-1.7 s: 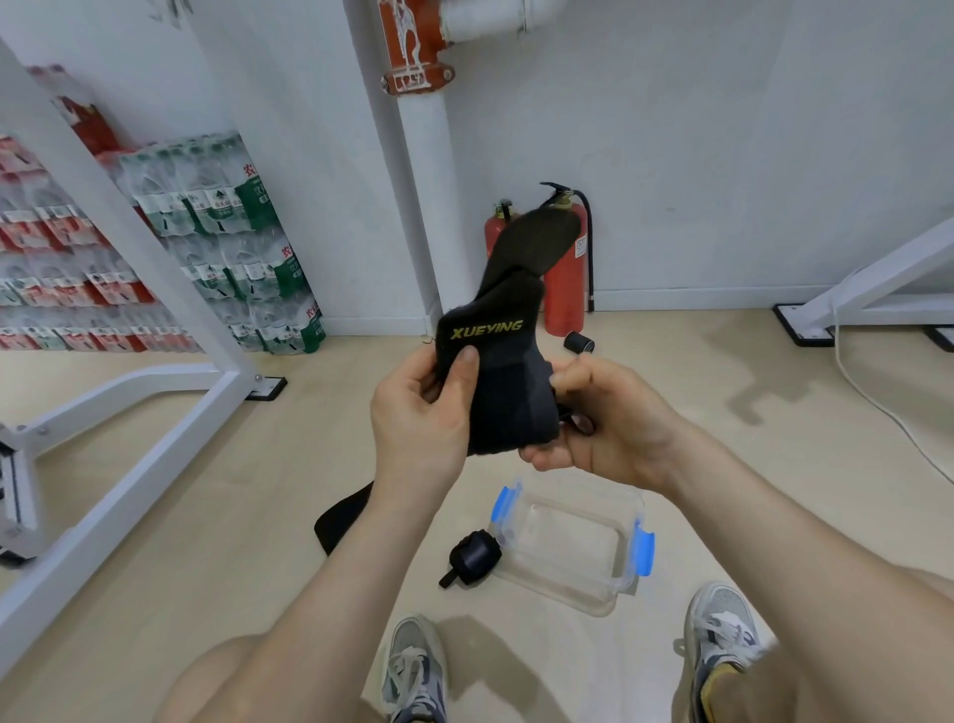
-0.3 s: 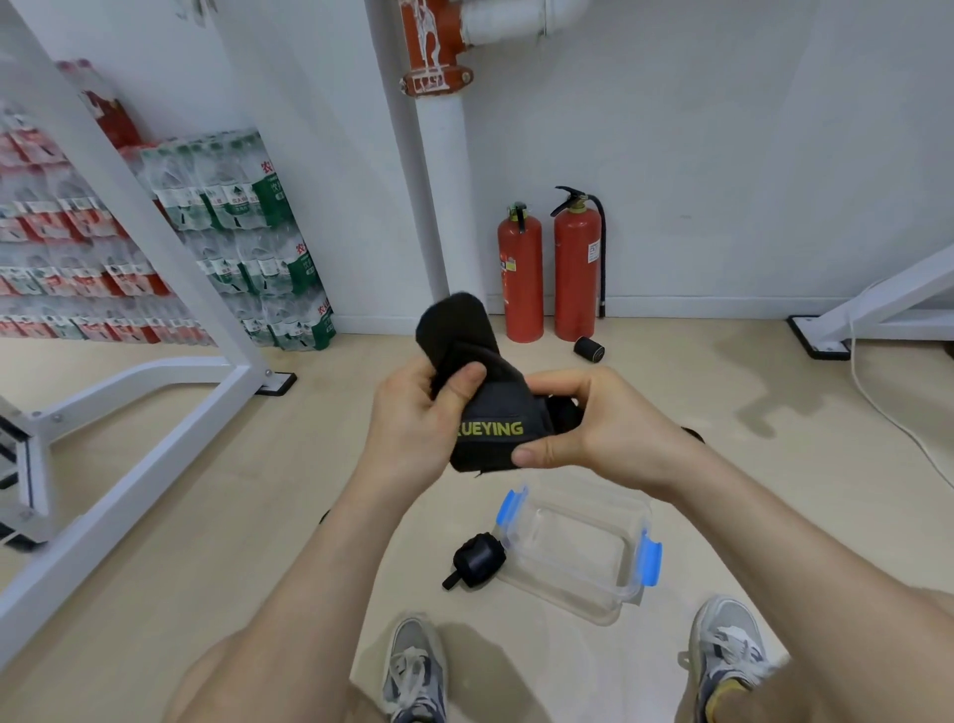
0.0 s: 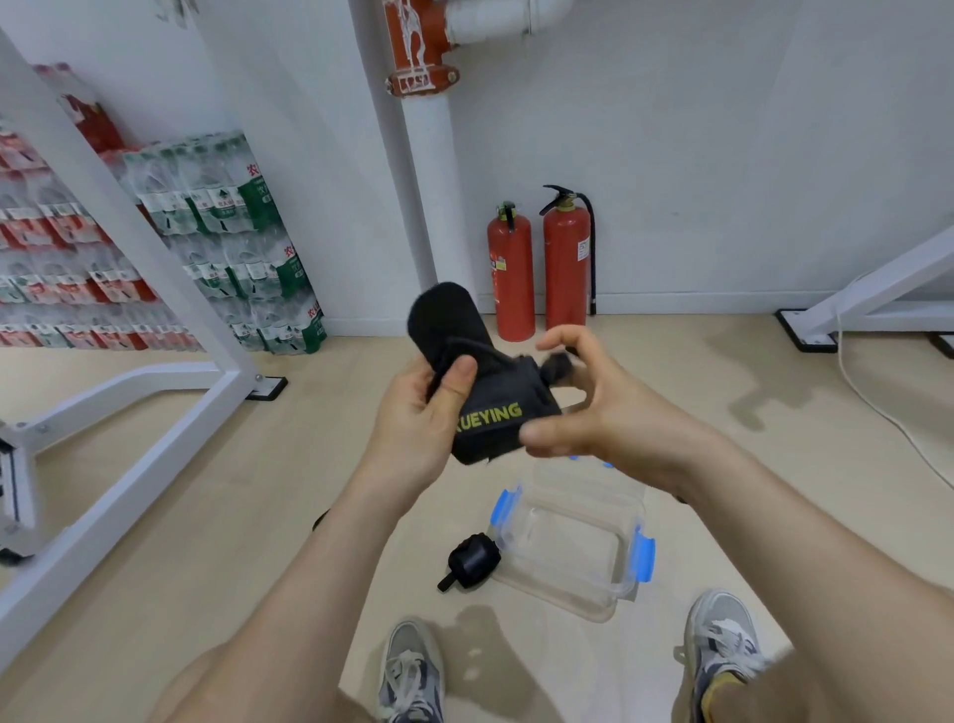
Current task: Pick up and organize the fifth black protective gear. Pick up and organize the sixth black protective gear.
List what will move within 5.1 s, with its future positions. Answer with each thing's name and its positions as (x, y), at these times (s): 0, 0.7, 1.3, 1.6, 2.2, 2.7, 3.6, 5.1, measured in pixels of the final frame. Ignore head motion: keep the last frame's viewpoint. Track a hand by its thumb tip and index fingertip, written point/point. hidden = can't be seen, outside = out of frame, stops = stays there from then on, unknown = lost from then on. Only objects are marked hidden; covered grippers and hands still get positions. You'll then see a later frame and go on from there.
black XUEYING wrist wrap with yellow logo: (486, 391) (545, 391) (517, 406) (514, 408) (516, 396) (513, 414) (472, 519) hidden
black BOKEERSI wrist wrap with grey logo: (320, 520) (320, 520) (320, 520) (320, 520) (320, 520) (320, 520) (320, 520) (387, 463)
left hand: (479, 347)/(483, 356) (500, 437)/(528, 450) (483, 390)/(503, 383) (492, 382)/(501, 366) (512, 366)/(499, 358) (498, 374)/(501, 401) (470, 464)/(475, 492) (349, 510)/(348, 513)
right hand: (521, 432)/(527, 362) (547, 378)/(549, 346) (523, 417)/(494, 370) (532, 420)/(495, 368) (536, 405)/(504, 346) (502, 382)/(512, 398) (484, 465)/(482, 493) (423, 541)/(423, 529)

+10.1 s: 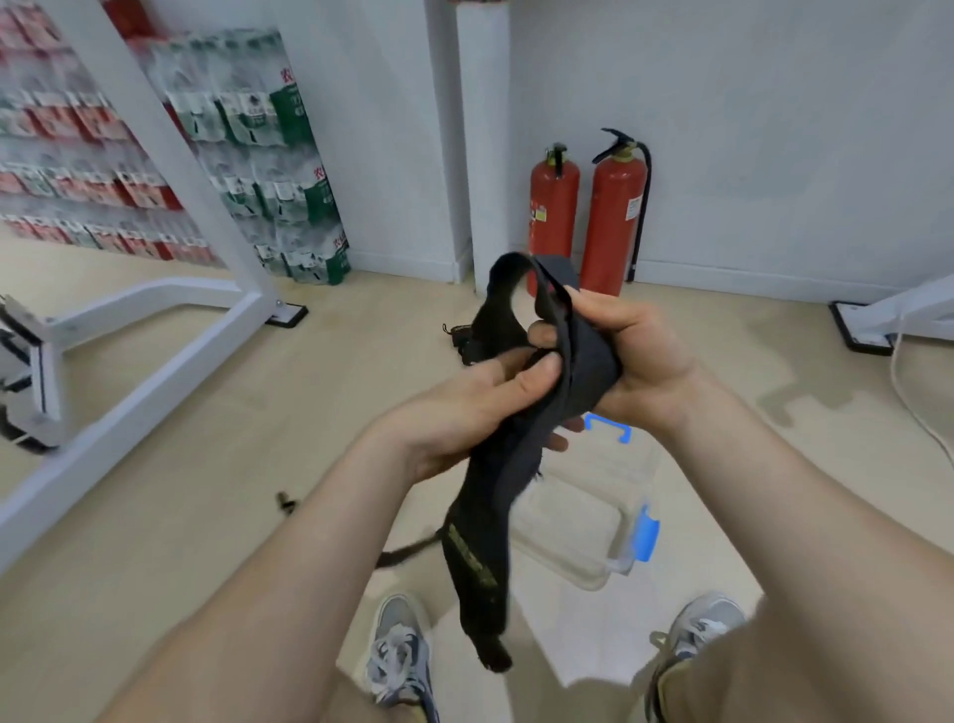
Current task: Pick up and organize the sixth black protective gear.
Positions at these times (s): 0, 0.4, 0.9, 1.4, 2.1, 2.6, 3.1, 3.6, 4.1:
black BOKEERSI wrist wrap with grey logo: (574, 373) (524, 443) (599, 418) (512, 529) (623, 497) (574, 449) (538, 458) (552, 436) (535, 427)
black wrist wrap with yellow logo: (492, 462) (464, 378) (435, 320) (415, 385) (525, 455) (454, 377) (454, 322) (479, 349) (470, 305)
left hand: (562, 362)/(569, 385) (528, 451)/(534, 402) (406, 279)/(370, 283) (357, 353)/(334, 306) (504, 450)/(533, 440) (425, 310)/(448, 308) (405, 259)/(447, 268) (452, 308)/(467, 279) (489, 318)/(516, 294)
right hand: (548, 296)/(535, 313) (545, 297)/(526, 300) (589, 302)/(570, 320) (456, 435)/(463, 459) (577, 310)/(587, 334) (529, 352)/(524, 382) (510, 332)/(495, 360) (541, 294)/(528, 304) (529, 298)/(532, 296)

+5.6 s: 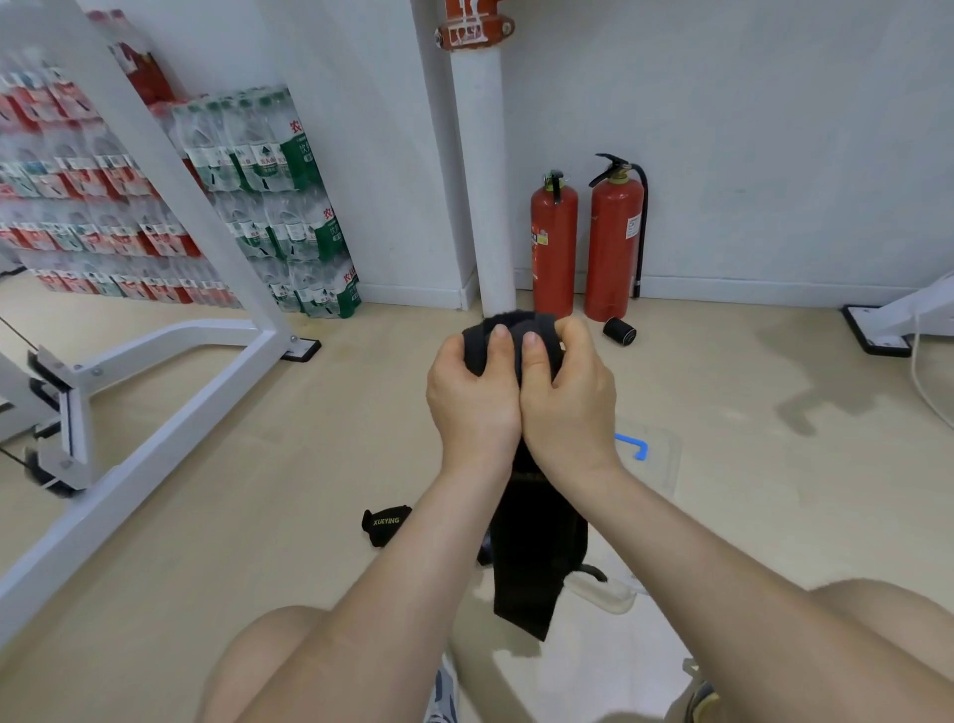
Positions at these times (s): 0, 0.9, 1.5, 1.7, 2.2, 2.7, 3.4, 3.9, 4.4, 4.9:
black BOKEERSI wrist wrap with grey logo: (534, 499) (554, 454) (513, 487) (525, 470) (559, 444) (556, 427) (529, 444) (532, 445) (510, 420) (503, 443)
black wrist wrap with yellow logo: (484, 340) (471, 327) (410, 368) (377, 390) (570, 609) (544, 537) (572, 469) (574, 467) (576, 465) (584, 466)
left hand: (494, 323)/(503, 341) (510, 334)/(501, 333) (503, 342)/(504, 353) (519, 348)/(495, 289) (515, 344)/(540, 376) (549, 376)/(539, 343) (514, 360)/(517, 360) (507, 344)/(503, 337) (495, 332)/(494, 329) (476, 341)/(479, 320)
right hand: (531, 330)/(535, 346) (532, 340)/(533, 353) (516, 411)/(506, 402) (515, 409)/(506, 412) (570, 344)/(547, 349) (572, 327)/(559, 307) (539, 370)/(526, 318) (524, 391)/(532, 306) (515, 376)/(523, 281) (507, 390)/(484, 380)

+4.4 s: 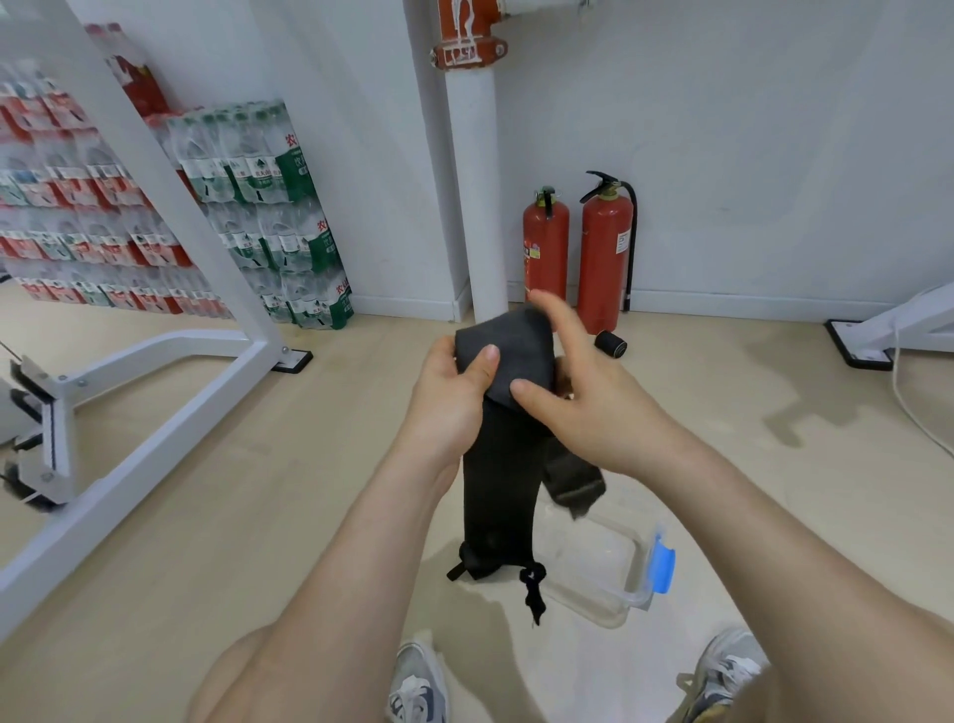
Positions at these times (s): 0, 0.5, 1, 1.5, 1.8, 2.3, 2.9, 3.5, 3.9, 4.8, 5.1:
black BOKEERSI wrist wrap with grey logo: (505, 432) (498, 455) (550, 412) (539, 374) (529, 371) (518, 362) (496, 381) (506, 371) (517, 376) (515, 360) (524, 366)
black wrist wrap with yellow logo: (571, 477) (578, 477) (585, 478) (681, 341) (616, 474) (579, 510) (545, 498) (596, 496) (573, 511) (604, 516) (590, 485)
left hand: (490, 345)/(489, 342) (471, 354)/(474, 332) (529, 503)/(540, 481) (509, 442)/(504, 431) (499, 422)/(500, 425) (489, 397)/(481, 386) (489, 425)/(478, 402) (502, 384)/(460, 377) (509, 424)/(508, 378) (503, 376)/(480, 371) (534, 418)/(506, 381)
right hand: (510, 388)/(518, 295) (503, 402)/(479, 393) (594, 327)/(579, 298) (529, 358)/(574, 288) (497, 422)/(540, 312) (492, 405)/(546, 303) (506, 414)/(512, 324) (507, 399)/(534, 309) (527, 385)/(542, 320) (508, 396)/(552, 301) (514, 408)/(545, 306)

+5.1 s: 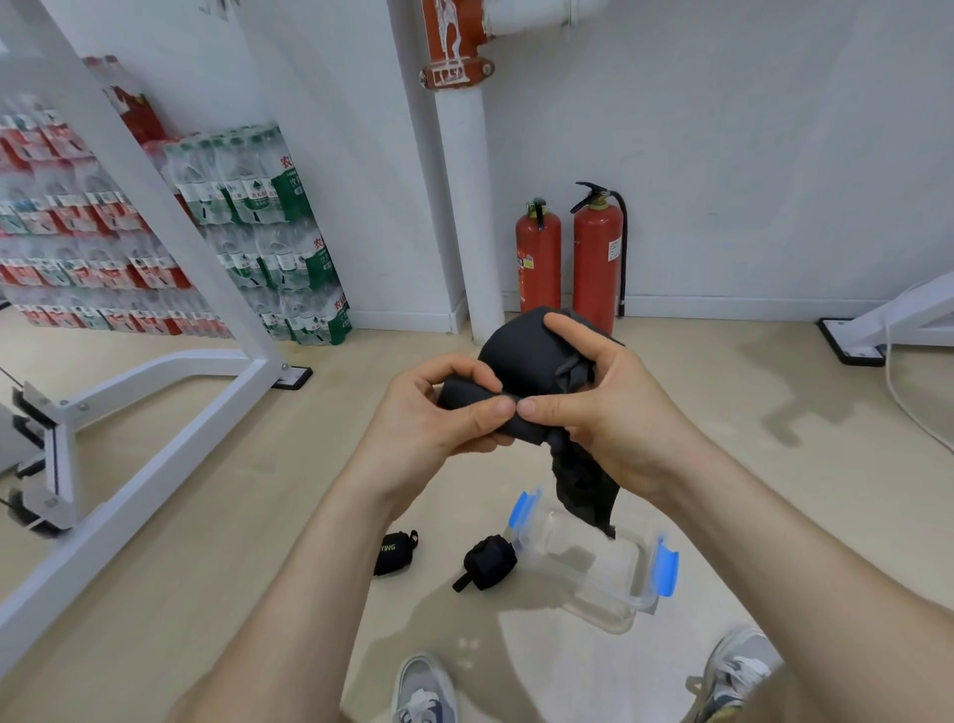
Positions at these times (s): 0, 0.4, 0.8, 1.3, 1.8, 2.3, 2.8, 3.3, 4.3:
black BOKEERSI wrist wrap with grey logo: (519, 376) (504, 391) (511, 373) (514, 380) (504, 388) (504, 387) (509, 382) (498, 405) (517, 395)
black wrist wrap with yellow logo: (586, 489) (559, 515) (579, 507) (581, 508) (560, 507) (590, 527) (559, 499) (529, 508) (552, 517)
left hand: (530, 426)/(502, 391) (514, 452)/(500, 392) (510, 385)/(490, 391) (523, 403)/(495, 387) (504, 413)/(494, 394) (514, 406)/(489, 388) (515, 391)/(489, 386) (501, 436)/(509, 370) (518, 408)/(481, 378)
right hand: (511, 416)/(538, 317) (531, 416)/(514, 341) (520, 397)/(544, 315) (517, 406)/(540, 328) (519, 408)/(524, 330) (517, 409)/(531, 341) (491, 431)/(529, 314) (528, 431)/(492, 358) (539, 370)/(509, 347)

